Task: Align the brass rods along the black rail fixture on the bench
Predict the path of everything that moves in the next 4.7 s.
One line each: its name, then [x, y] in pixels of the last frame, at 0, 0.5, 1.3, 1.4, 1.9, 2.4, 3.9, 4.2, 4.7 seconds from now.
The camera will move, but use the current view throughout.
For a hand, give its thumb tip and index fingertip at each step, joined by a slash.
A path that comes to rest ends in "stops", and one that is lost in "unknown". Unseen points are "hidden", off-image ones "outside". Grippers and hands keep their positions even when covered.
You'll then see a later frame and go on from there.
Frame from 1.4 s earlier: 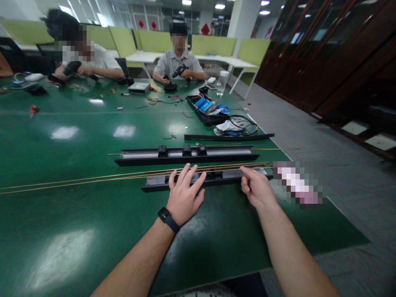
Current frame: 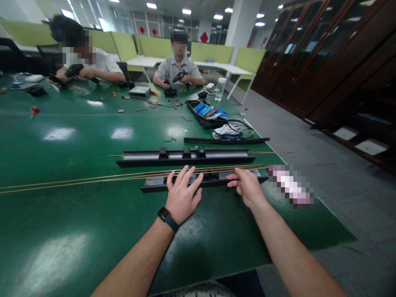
black rail fixture: [205, 180] [204, 179] [203, 177] [203, 177] [201, 172] [201, 172] [204, 179] stops
left hand: [200, 188]/[204, 176] [198, 187]/[202, 176] [197, 185]/[200, 174] [197, 185]/[200, 173] [196, 181]/[199, 169] [196, 181]/[200, 169] [199, 188]/[202, 177] stops
right hand: [234, 167]/[237, 171] [232, 167]/[235, 171] [230, 164]/[232, 169] [230, 163]/[232, 168] [227, 158]/[229, 162] [228, 158]/[229, 163] [233, 168]/[234, 172] stops

